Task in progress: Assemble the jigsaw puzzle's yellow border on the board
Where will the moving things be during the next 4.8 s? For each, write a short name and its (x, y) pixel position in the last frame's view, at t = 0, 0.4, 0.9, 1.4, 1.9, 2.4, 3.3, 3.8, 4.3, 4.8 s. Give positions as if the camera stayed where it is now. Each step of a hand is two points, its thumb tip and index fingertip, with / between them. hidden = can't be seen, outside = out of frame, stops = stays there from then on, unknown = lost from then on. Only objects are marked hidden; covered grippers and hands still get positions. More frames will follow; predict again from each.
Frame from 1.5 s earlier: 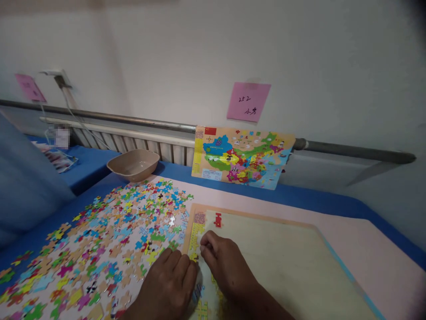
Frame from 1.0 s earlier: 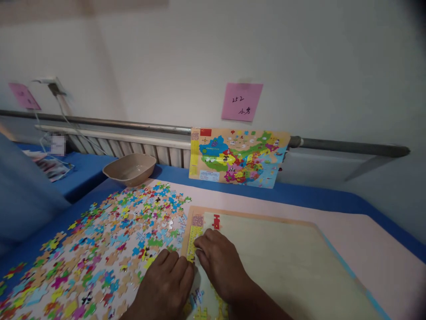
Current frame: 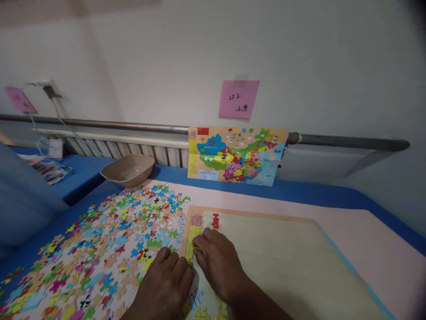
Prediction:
left hand: (187, 273)/(188, 281) (186, 277)/(189, 286) (200, 302)/(200, 281) (195, 299)/(197, 280) (197, 293)/(199, 303) unknown
right hand: (197, 248)/(196, 253) (198, 249)/(197, 254) (199, 249)/(197, 255) (199, 252)/(197, 255) (199, 245)/(198, 250) (207, 229)/(204, 238) (237, 253)/(234, 261) (242, 272)/(245, 282) (248, 282)/(249, 291) (249, 303)/(247, 291)

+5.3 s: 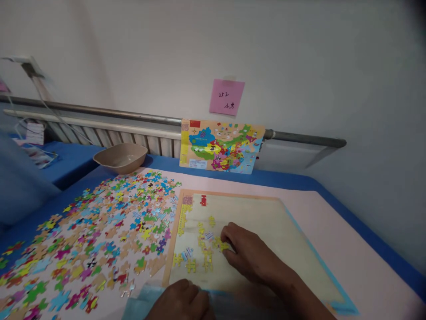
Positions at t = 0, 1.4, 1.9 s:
right hand: (232, 250)/(227, 245) (215, 265)/(211, 265) (216, 236)/(221, 246)

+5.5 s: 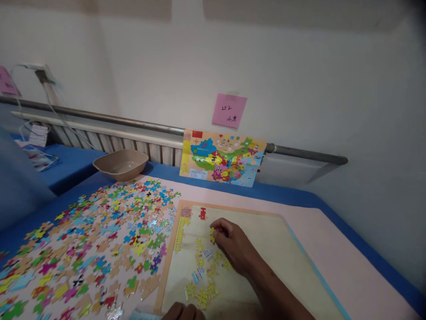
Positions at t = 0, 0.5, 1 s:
yellow puzzle piece: (213, 236) (213, 232) (198, 239)
right hand: (215, 233)/(210, 231) (213, 227)/(216, 228) (199, 236)/(206, 241)

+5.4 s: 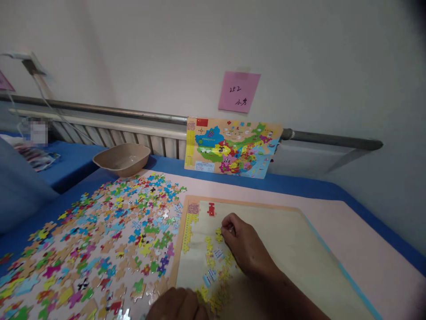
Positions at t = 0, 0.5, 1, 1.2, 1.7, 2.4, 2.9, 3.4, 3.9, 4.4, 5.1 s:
right hand: (224, 228)/(224, 231) (231, 226)/(230, 231) (253, 261)/(244, 257) (253, 272)/(243, 262) (246, 275)/(240, 265) (230, 288)/(235, 267) (238, 263)/(227, 252) (235, 262)/(228, 259) (235, 252)/(229, 256) (233, 263)/(225, 257) (235, 264)/(233, 261)

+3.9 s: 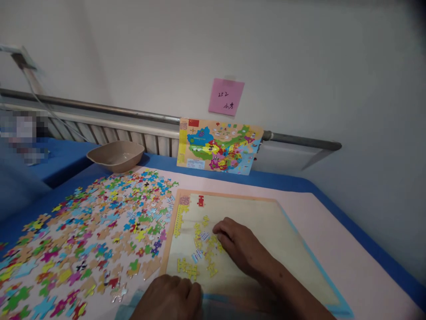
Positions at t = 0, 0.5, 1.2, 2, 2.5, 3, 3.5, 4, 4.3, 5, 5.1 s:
yellow puzzle piece: (213, 244) (213, 244) (212, 243) (211, 244) (212, 237) (205, 247) (213, 227) (214, 231) stops
left hand: (189, 297)/(190, 299) (186, 300)/(190, 300) (190, 299)/(189, 298) (189, 303)/(189, 299) (191, 288)/(189, 293) (187, 275)/(189, 282) (190, 288)/(191, 296) (192, 295)/(191, 311) (206, 305)/outside stops
right hand: (220, 234)/(215, 237) (218, 243)/(211, 239) (220, 244)/(218, 241) (221, 243)/(219, 242) (211, 238)/(211, 236) (199, 243)/(206, 240) (215, 227)/(215, 223) (217, 231)/(215, 233) (217, 229)/(214, 233) (221, 270)/(217, 268) (221, 271)/(218, 269)

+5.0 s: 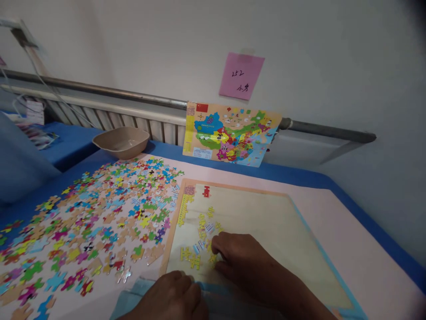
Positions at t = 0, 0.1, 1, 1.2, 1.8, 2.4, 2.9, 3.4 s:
yellow puzzle piece: (214, 260) (214, 260) (211, 260) (217, 249) (214, 255) stops
left hand: (207, 298)/(194, 313) (207, 297)/(194, 313) (202, 284)/(192, 296) (201, 284)/(193, 294) (202, 287)/(191, 292) (201, 290)/(193, 293) (204, 293)/(193, 297) (202, 288)/(192, 297)
right hand: (225, 262)/(221, 260) (225, 263)/(221, 261) (226, 263)/(223, 260) (226, 252)/(221, 251) (222, 255)/(214, 255) (223, 257)/(220, 258) (232, 225)/(231, 232) (236, 246)/(233, 241)

